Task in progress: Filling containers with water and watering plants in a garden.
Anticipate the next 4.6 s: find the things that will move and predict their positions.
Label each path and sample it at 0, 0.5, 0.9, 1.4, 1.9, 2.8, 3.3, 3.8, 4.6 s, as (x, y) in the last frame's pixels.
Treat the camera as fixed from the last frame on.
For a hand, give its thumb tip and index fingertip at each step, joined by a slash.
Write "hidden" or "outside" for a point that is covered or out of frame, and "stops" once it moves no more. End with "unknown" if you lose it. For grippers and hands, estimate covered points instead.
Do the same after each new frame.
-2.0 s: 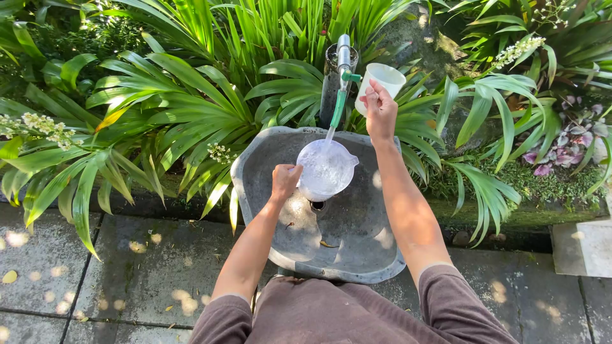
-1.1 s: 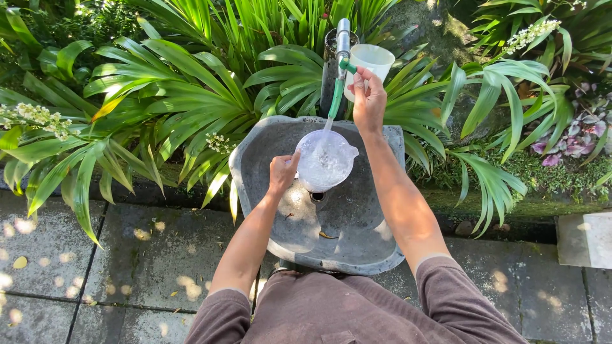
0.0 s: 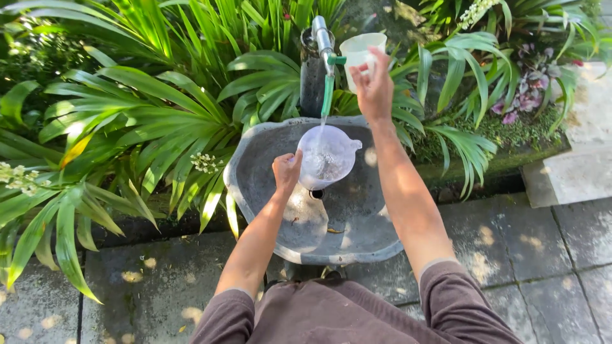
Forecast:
small white plastic measuring cup: (363, 58) (346, 148) (317, 166) (314, 131) (213, 85) (225, 15) (258, 96) (330, 144) (332, 161)
left hand: (300, 150)/(294, 162) (293, 150)/(290, 165) (296, 153)/(293, 152) (278, 149)/(277, 151) (235, 104)/(241, 106) (242, 49)/(242, 48) (259, 103)/(263, 102) (302, 165)/(304, 146) (305, 171)/(305, 147)
right hand: (352, 66)/(369, 50) (332, 160)/(334, 154) (314, 163)/(316, 158) (340, 130)/(341, 128) (225, 85)/(231, 83) (210, 34)/(213, 30) (271, 112)/(276, 111) (317, 162)/(313, 157) (354, 171)/(355, 171)

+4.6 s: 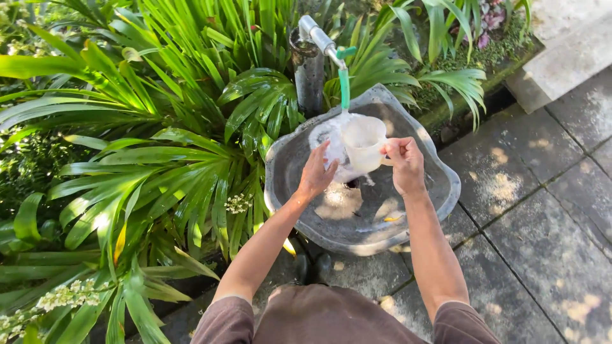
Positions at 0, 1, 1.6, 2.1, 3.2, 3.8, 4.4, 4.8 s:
small white plastic measuring cup: (364, 143) (109, 163) outside (34, 215) (182, 233) (374, 151) (369, 153) (349, 121)
left hand: (338, 163)/(328, 142) (111, 162)/(112, 163) (51, 229)/(52, 228) (7, 274)/(12, 272) (102, 318)/(97, 313) (300, 209)/(292, 193) (359, 161)/(344, 139) (294, 169)/(284, 152)
right hand: (390, 144)/(391, 144) (128, 157)/(132, 154) (1, 228)/(6, 222) (40, 198)/(45, 191) (196, 231)/(200, 223) (366, 159)/(365, 154) (369, 140)/(368, 138) (382, 127)/(384, 120)

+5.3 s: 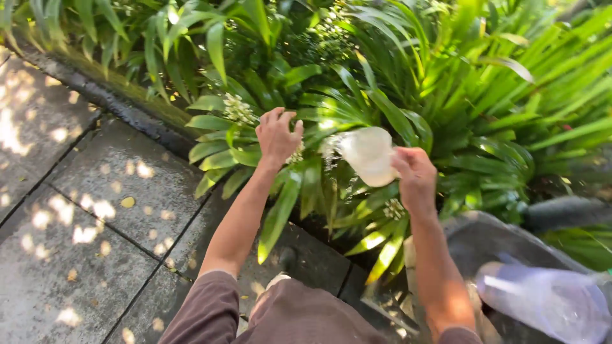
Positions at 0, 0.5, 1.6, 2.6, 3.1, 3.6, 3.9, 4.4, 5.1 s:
small white plastic measuring cup: (369, 156) (314, 112) (403, 159) outside (574, 322) outside outside outside outside
left hand: (300, 124)/(293, 113) (282, 130)/(279, 125) (360, 160)/(353, 158) (509, 295)/(528, 275) (556, 338)/(579, 297) outside/(609, 313) outside outside outside
right hand: (396, 157)/(396, 151) (332, 109)/(332, 106) (412, 155)/(414, 150) outside (581, 335)/(587, 327) outside outside outside outside

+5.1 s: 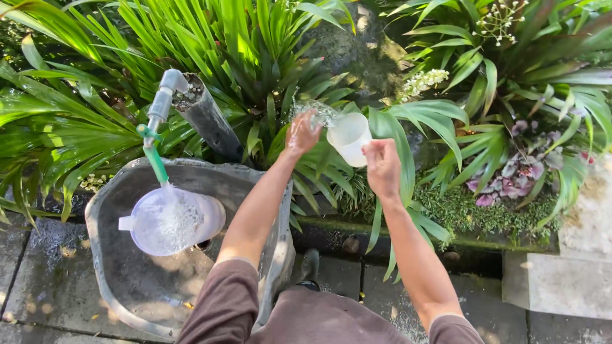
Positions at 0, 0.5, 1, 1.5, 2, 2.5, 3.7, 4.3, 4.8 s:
small white plastic measuring cup: (351, 139) (312, 111) (395, 124) (442, 116) (472, 161) (487, 151) (158, 244) (175, 228) (390, 195)
left hand: (319, 123)/(313, 109) (281, 113)/(277, 110) (356, 126)/(353, 118) (389, 114)/(385, 103) (401, 166)/(401, 148) (426, 173)/(420, 174) (190, 247)/(127, 251) (194, 257)/(145, 241) (342, 188)/(340, 186)
right hand: (365, 146)/(371, 145) (324, 115)/(327, 112) (420, 129)/(424, 125) (448, 121)/(452, 114) (480, 161)/(484, 154) (501, 163)/(507, 162) (160, 238)/(156, 233) (215, 220)/(211, 213) (403, 202)/(402, 194)

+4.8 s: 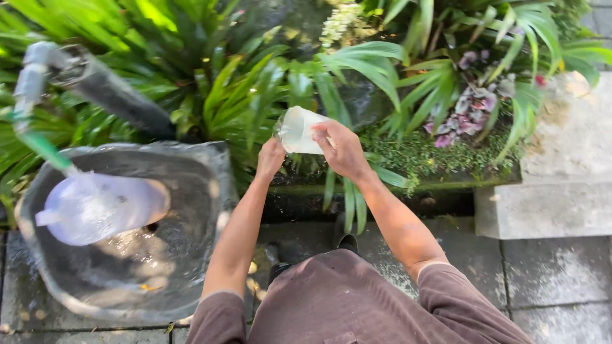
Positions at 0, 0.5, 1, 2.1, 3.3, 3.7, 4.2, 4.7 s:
small white plastic measuring cup: (303, 131) (389, 110) (470, 131) (586, 77) (319, 170) (184, 244) (162, 235) (165, 226)
left hand: (282, 140)/(281, 139) (348, 121)/(345, 116) (399, 139)/(401, 141) (500, 101)/(493, 99) (300, 197)/(296, 194) (188, 247)/(183, 236) (148, 246)/(142, 232) (153, 238)/(154, 219)
right hand: (316, 136)/(315, 128) (408, 114)/(405, 111) (482, 132)/(481, 127) (572, 88)/(573, 82) (346, 170)/(342, 170) (216, 247)/(212, 237) (38, 134)/(28, 111) (26, 172)/(15, 141)

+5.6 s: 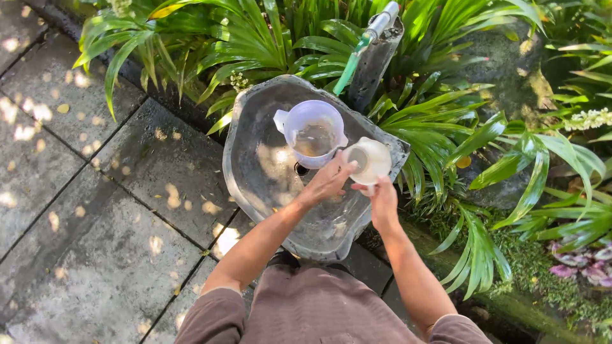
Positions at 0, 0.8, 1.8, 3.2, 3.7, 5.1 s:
large translucent purple measuring jug: (314, 133) (327, 148) (295, 138) outside outside outside
small white plastic measuring cup: (367, 161) (362, 131) (328, 105) (10, 33) outside outside
left hand: (352, 161)/(354, 150) (300, 131)/(292, 138) (245, 127)/(244, 145) outside outside outside
right hand: (379, 174)/(364, 170) (348, 139)/(376, 143) (324, 120)/(344, 108) outside/(17, 16) outside outside

